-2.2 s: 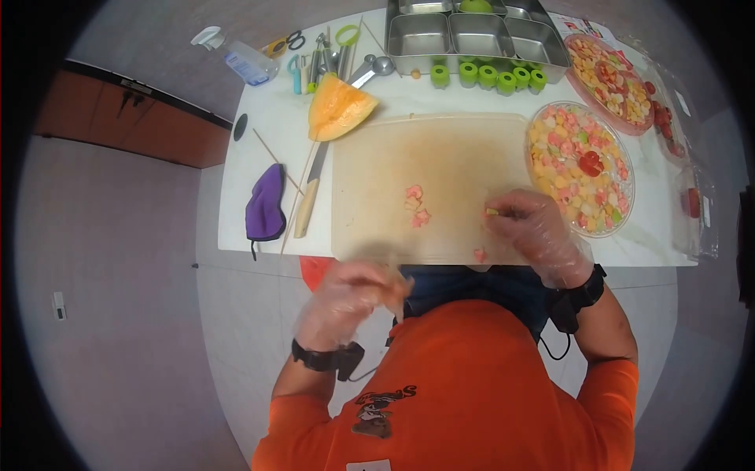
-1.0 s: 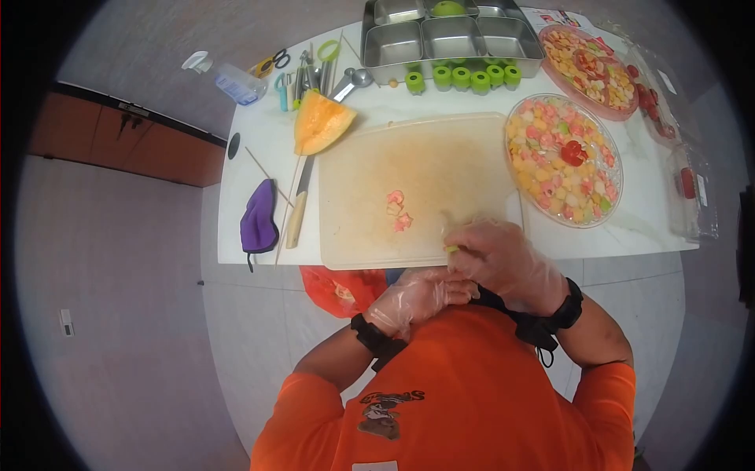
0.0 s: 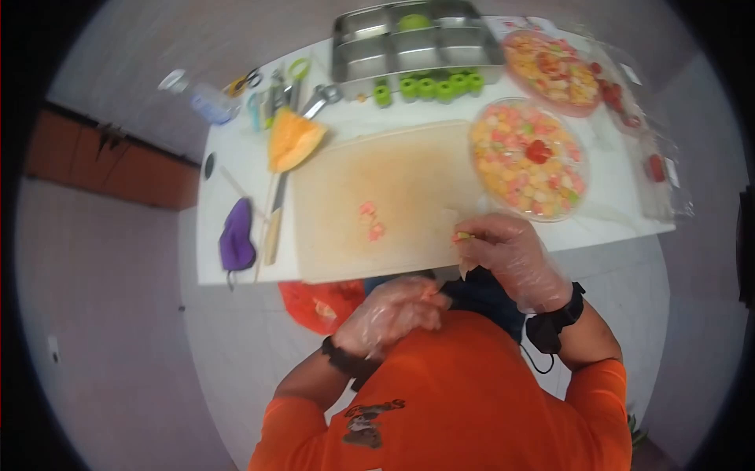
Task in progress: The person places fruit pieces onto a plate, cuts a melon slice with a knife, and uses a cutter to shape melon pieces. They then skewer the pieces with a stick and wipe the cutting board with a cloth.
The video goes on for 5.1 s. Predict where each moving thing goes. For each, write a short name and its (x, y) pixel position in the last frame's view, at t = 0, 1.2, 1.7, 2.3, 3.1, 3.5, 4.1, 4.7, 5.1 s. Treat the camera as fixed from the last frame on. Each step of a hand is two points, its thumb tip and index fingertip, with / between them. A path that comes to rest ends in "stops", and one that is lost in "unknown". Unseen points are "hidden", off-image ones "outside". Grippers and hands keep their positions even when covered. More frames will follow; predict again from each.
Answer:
small yellow-green fruit piece: (462, 235) (567, 134) hidden hidden hidden hidden hidden hidden hidden
small pink fruit piece: (429, 291) (512, 170) (513, 177) hidden hidden hidden (576, 140) hidden hidden
pink flower-shaped fruit piece: (367, 208) (367, 208) (367, 208) (367, 208) (367, 208) (367, 208) (367, 208) (367, 208) (350, 210)
left hand: (424, 288)/(433, 293) (491, 184)/(507, 181) (498, 197)/(508, 192) (502, 185)/(514, 174) (499, 210)/(511, 184) (502, 211)/(516, 179) (500, 221)/(507, 177) (502, 230)/(512, 190) (359, 208)/(347, 182)
right hand: (462, 246)/(455, 239) (568, 141)/(575, 143) (553, 171)/(554, 154) (514, 188)/(514, 175) (515, 184)/(509, 167) (514, 191)/(513, 181) (571, 127)/(569, 129) (574, 138)/(572, 122) (444, 207)/(428, 180)

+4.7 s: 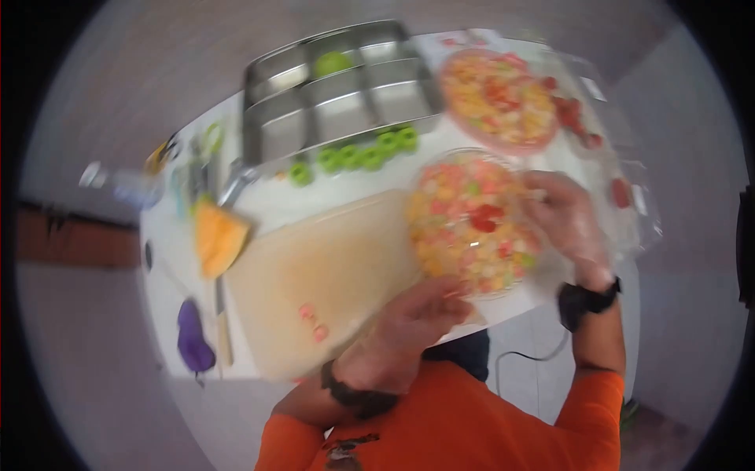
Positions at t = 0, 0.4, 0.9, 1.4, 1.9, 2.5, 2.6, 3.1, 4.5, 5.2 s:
pink flower-shaped fruit piece: (307, 311) (291, 310) (274, 310) (276, 308) (277, 307) (273, 310) (273, 310) (274, 320) (360, 390) (404, 340)
left hand: (450, 323)/(458, 280) (298, 329)/(279, 306) (274, 330)/(256, 311) (275, 329)/(256, 309) (277, 329)/(258, 310) (272, 326)/(259, 309) (272, 326)/(259, 309) (272, 335)/(258, 320) (323, 357)/(378, 379) (368, 319)/(448, 311)
right hand: (530, 202)/(527, 180) (383, 325)/(362, 301) (310, 343)/(285, 323) (319, 340)/(304, 327) (358, 337)/(331, 323) (394, 360)/(371, 348) (393, 360)/(374, 353) (388, 359)/(382, 362) (408, 350)/(400, 333) (435, 332)/(431, 323)

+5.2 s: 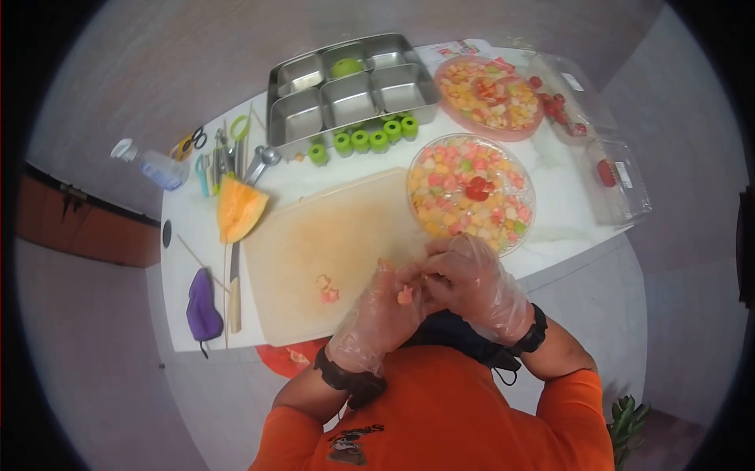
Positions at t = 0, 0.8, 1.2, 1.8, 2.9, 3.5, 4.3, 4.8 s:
pink flower-shaped fruit piece: (405, 296) (399, 273) (398, 271) (391, 266) hidden hidden hidden hidden
left hand: (371, 255)/(444, 262) (358, 241)/(429, 236) (359, 241)/(426, 235) (349, 240)/(412, 217) (357, 239)/(409, 219) (359, 238)/(408, 218) unknown
right hand: (433, 279)/(428, 267) (508, 171)/(510, 176) (506, 176)/(503, 175) (427, 258)/(433, 248) (402, 286)/(409, 283) (430, 261)/(435, 255) (514, 188)/(513, 178) (424, 422)/(388, 313)

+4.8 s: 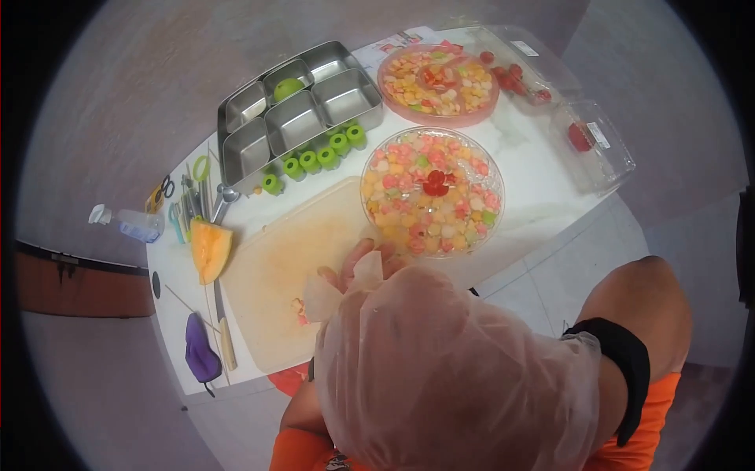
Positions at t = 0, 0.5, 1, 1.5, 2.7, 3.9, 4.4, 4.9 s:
pale pink-edged fruit scrap: (297, 305) (297, 305) (286, 308) (275, 310) (266, 315) (215, 456) hidden hidden
left hand: (354, 246)/(363, 252) (318, 337)/(323, 297) (301, 317)/(296, 293) (279, 312)/(272, 291) (265, 320)/(255, 306) (213, 457)/(203, 452) (223, 427)/(213, 422) (332, 349)/(320, 314)
right hand: (378, 453)/(327, 349) (396, 292)/(393, 274) (350, 326)/(354, 323) (352, 327)/(357, 323) (321, 316)/(323, 311) (232, 445)/(231, 442) (222, 423)/(222, 422) (332, 369)/(315, 348)

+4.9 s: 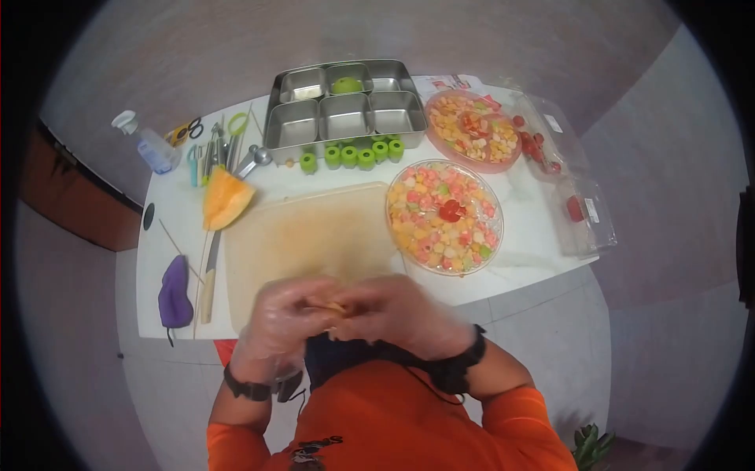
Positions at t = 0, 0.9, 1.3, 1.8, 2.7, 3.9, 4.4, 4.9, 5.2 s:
left hand: (332, 320)/(332, 284) (302, 264)/(293, 249) (303, 266)/(294, 250) (298, 260)/(291, 245) (277, 286)/(269, 271) (281, 287)/(274, 275) (282, 286)/(276, 271) (292, 298)/(299, 274) (309, 323)/(316, 296)
right hand: (337, 333)/(323, 311) (468, 211)/(471, 211) (446, 201)/(454, 199) (441, 213)/(438, 200) (338, 321)/(338, 309) (477, 199)/(479, 191) (486, 188)/(484, 194) (368, 313)/(380, 309) (369, 311)/(379, 306)

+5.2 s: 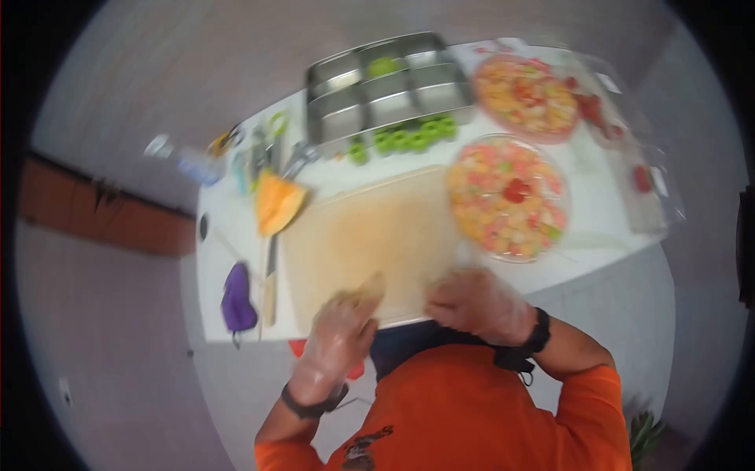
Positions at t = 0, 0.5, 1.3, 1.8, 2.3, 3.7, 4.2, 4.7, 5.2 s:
left hand: (373, 322)/(379, 296) (373, 328)/(379, 317) (450, 300)/(444, 267) (432, 286)/(427, 261) (429, 290)/(428, 265) (427, 285)/(429, 262) (436, 283)/(437, 263) (259, 268)/(246, 258) (251, 242)/(241, 234)
right hand: (434, 310)/(444, 303) (436, 312)/(447, 306) (467, 308)/(453, 293) (546, 184)/(547, 178) (547, 165)/(546, 159) (512, 172)/(516, 167) (516, 186)/(520, 188) (407, 307)/(417, 306) (418, 311)/(428, 307)

